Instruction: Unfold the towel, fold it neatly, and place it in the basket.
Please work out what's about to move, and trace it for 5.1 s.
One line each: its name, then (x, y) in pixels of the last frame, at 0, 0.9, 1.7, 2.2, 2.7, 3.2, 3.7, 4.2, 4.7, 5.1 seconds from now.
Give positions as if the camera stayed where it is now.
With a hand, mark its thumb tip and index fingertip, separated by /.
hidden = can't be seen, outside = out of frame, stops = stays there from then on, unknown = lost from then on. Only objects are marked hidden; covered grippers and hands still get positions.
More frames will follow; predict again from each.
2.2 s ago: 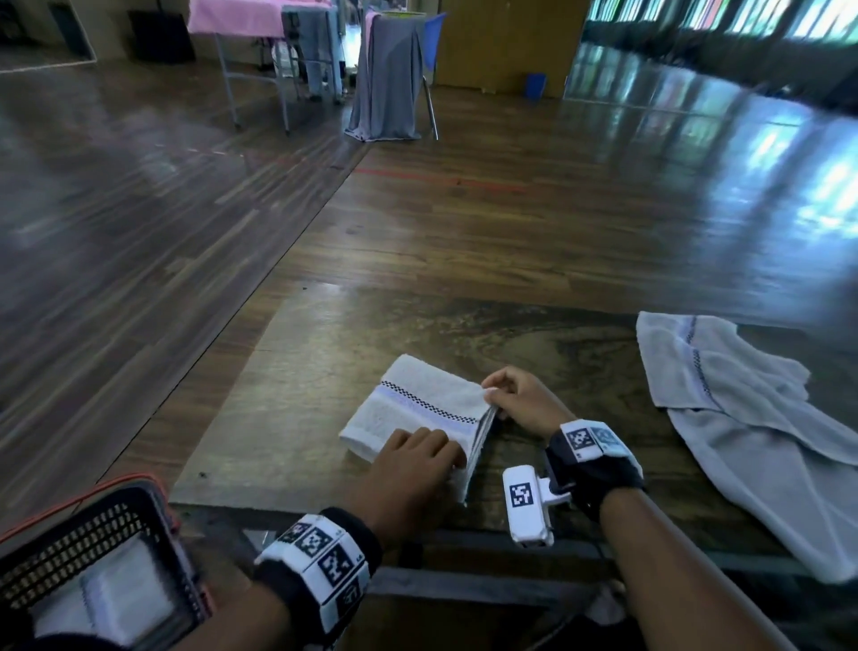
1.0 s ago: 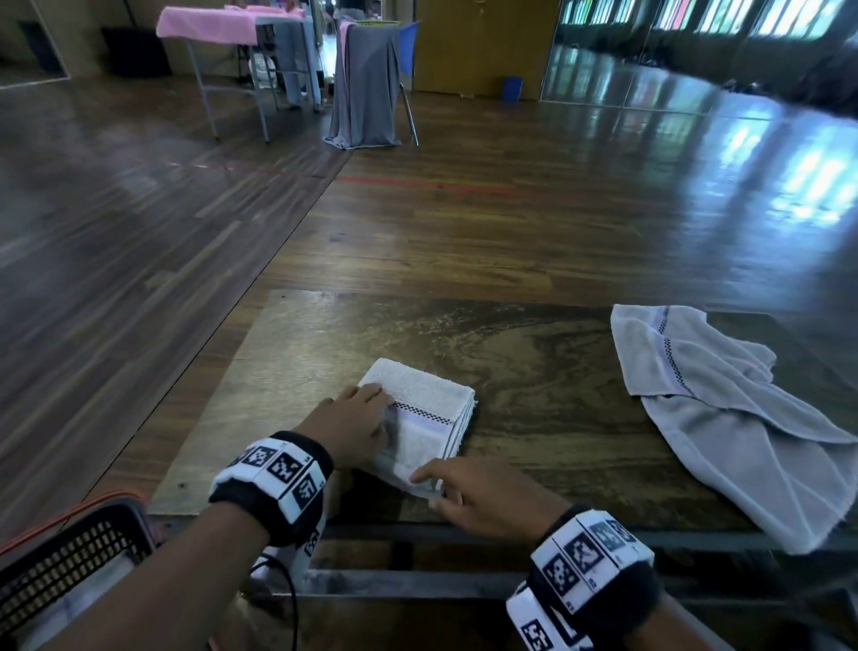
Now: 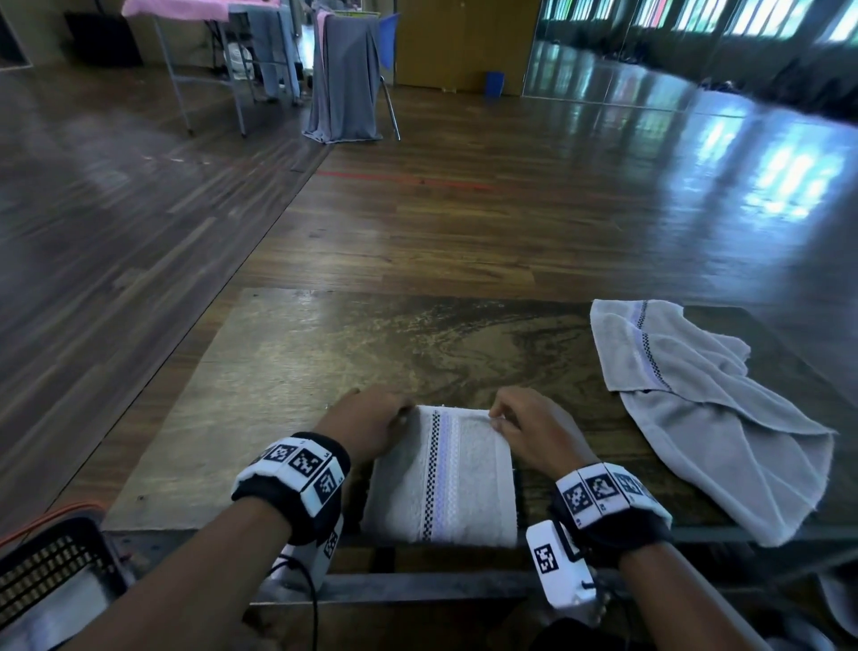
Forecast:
white towel with checkered stripe: (442, 474) (447, 472) (450, 462) (441, 462) (436, 452) outside outside outside (46, 647) outside
left hand: (406, 410)/(416, 406) (411, 398)/(421, 393) (423, 416)/(409, 381) (397, 435)/(377, 450) (369, 438)/(378, 434) outside outside outside outside outside
right hand: (495, 421)/(496, 420) (490, 421)/(480, 414) (496, 429)/(524, 398) (482, 447)/(503, 471) (506, 446)/(490, 438) (215, 575)/(182, 556) outside (72, 601)/(80, 591) (89, 597)/(102, 586) (51, 620)/(57, 569)

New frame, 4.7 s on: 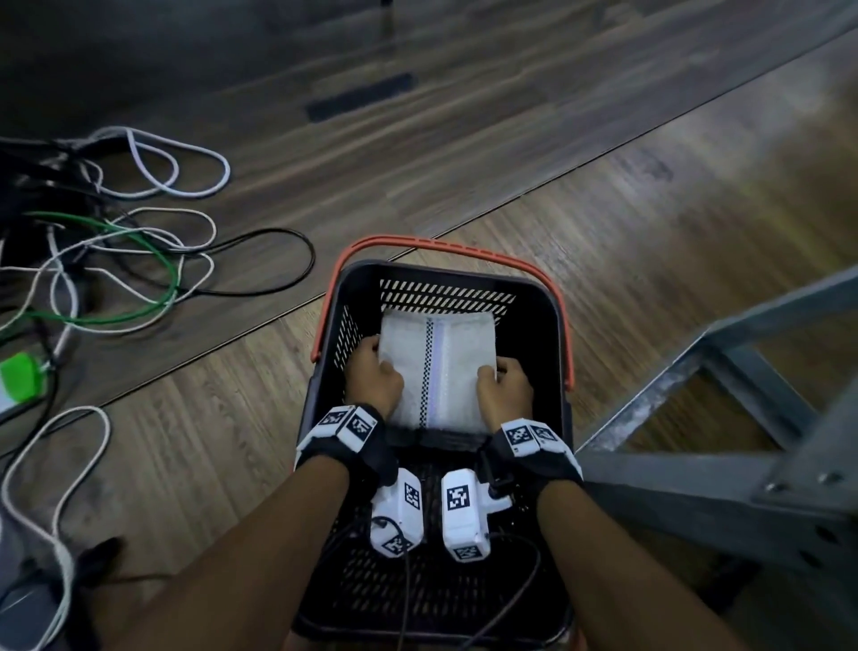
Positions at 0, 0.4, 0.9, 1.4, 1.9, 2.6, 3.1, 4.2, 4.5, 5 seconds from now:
left hand: (382, 363)/(385, 341) (394, 352)/(386, 310) (418, 359)/(406, 321) (423, 416)/(395, 414) unknown
right hand: (488, 368)/(490, 360) (461, 362)/(488, 321) (447, 369)/(471, 333) (478, 417)/(495, 421) unknown

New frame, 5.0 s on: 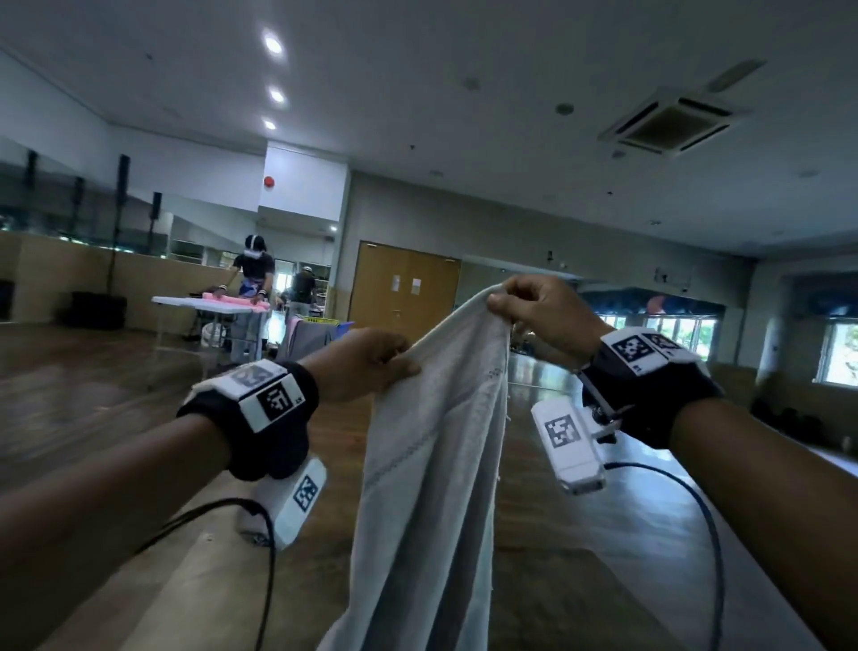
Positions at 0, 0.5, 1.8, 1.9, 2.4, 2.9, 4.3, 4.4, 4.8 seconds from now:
white towel with checkered stripe: (429, 483) (388, 450) (331, 626) (333, 630) (335, 636) (335, 632) (325, 647) (325, 631) (341, 624)
left hand: (421, 362)/(407, 373) (266, 270)/(239, 284) (241, 627)/(244, 628) outside outside (244, 648)/outside outside outside (231, 500)/(237, 499)
right hand: (489, 296)/(486, 305) (516, 265)/(519, 268) (423, 615)/(422, 612) outside outside outside outside outside (474, 518)/(467, 515)

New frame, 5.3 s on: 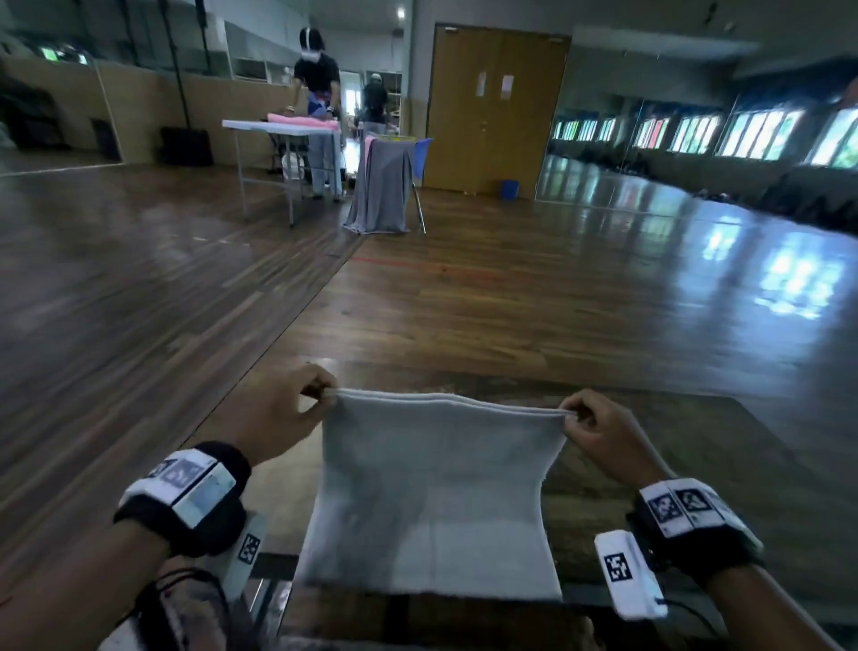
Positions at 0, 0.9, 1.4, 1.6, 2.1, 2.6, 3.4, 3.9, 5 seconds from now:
white towel with checkered stripe: (433, 494) (436, 486) (434, 491) (436, 494) (436, 497) (433, 520) (443, 513) (458, 507) (444, 501)
left hand: (331, 399)/(332, 397) (340, 478)/(344, 475) (329, 506)/(336, 502) (326, 501)/(331, 494) (326, 550)/(330, 527) (310, 549)/(314, 535) (343, 442)/(340, 455) (408, 480)/(410, 462) (442, 553)/(461, 511)
right hand: (567, 422)/(561, 418) (543, 488)/(535, 476) (554, 537)/(543, 520) (563, 531)/(553, 513) (544, 586)/(543, 541) (570, 561)/(557, 540) (552, 469)/(545, 459) (520, 467)/(509, 463) (525, 498)/(525, 467)

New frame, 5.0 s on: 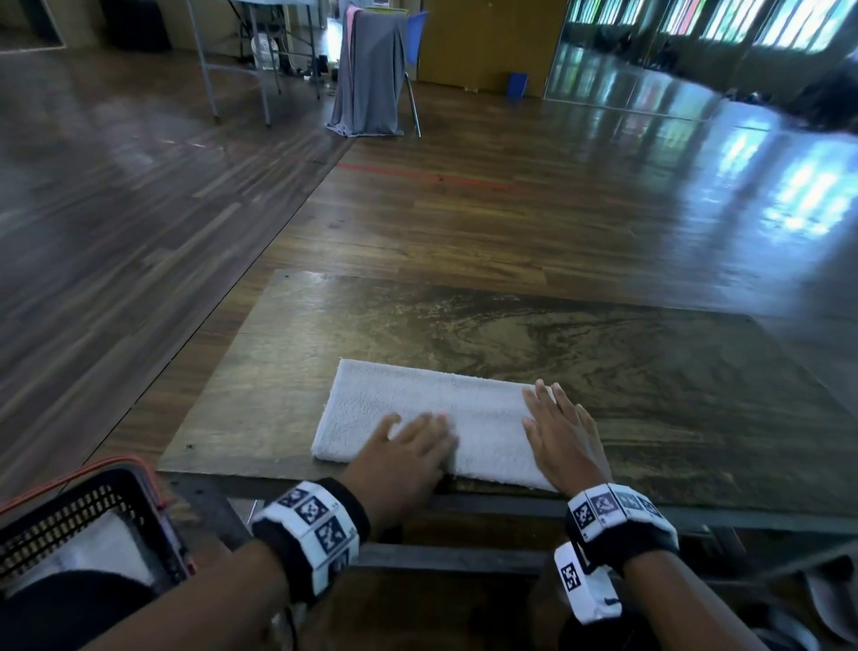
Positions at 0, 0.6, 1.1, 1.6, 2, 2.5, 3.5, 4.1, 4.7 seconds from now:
white towel with checkered stripe: (440, 420) (405, 405) (409, 402) (446, 419) (481, 453) (452, 436) (430, 454) (434, 453) (431, 445)
left hand: (437, 472)/(458, 431) (385, 416)/(369, 379) (458, 532)/(465, 491) (506, 491)/(505, 473) (474, 447)/(468, 442) (394, 399)/(383, 411) (383, 391)/(389, 395) (403, 410)/(414, 400) (392, 415)/(376, 379)
right hand: (526, 416)/(528, 385) (504, 430)/(495, 410) (512, 423)/(517, 415) (558, 405)/(549, 405) (572, 413)/(562, 394) (472, 366)/(466, 367) (469, 398)/(470, 400) (471, 410)/(464, 407) (470, 411)/(494, 374)

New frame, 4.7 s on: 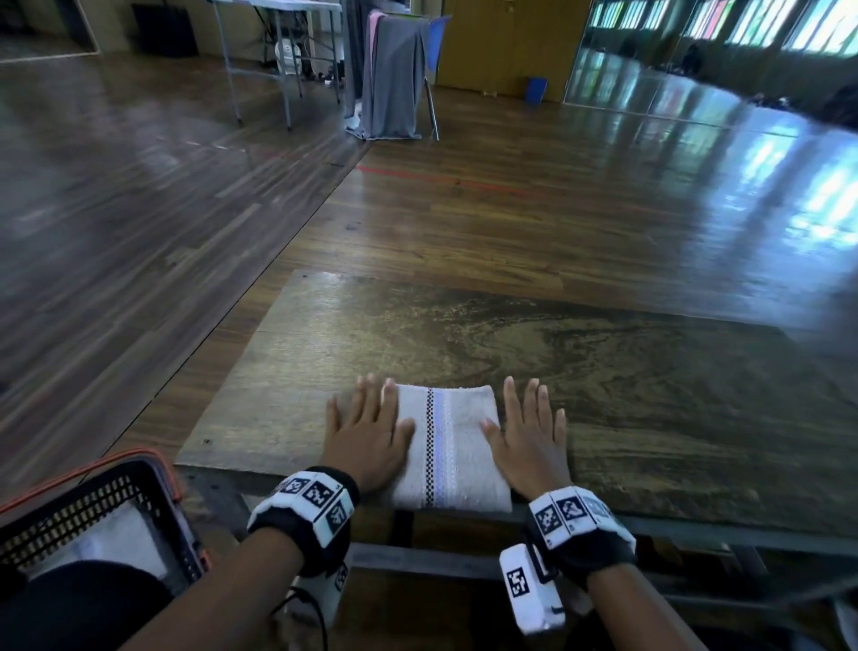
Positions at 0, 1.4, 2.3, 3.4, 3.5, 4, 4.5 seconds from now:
white towel with checkered stripe: (445, 448) (450, 466) (74, 502) (90, 563) (90, 564) (81, 563) (102, 571)
left hand: (406, 417)/(391, 380) (403, 451)/(406, 447) outside (20, 603)/(29, 592) (22, 604)/(30, 596) (45, 567)/(26, 551) (77, 578)/(52, 559)
right hand: (485, 416)/(510, 379) (503, 464)/(497, 456) (224, 417)/(203, 350) (131, 521)/(131, 513) (134, 522)/(134, 514) (94, 538)/(99, 501) (108, 559)/(122, 513)

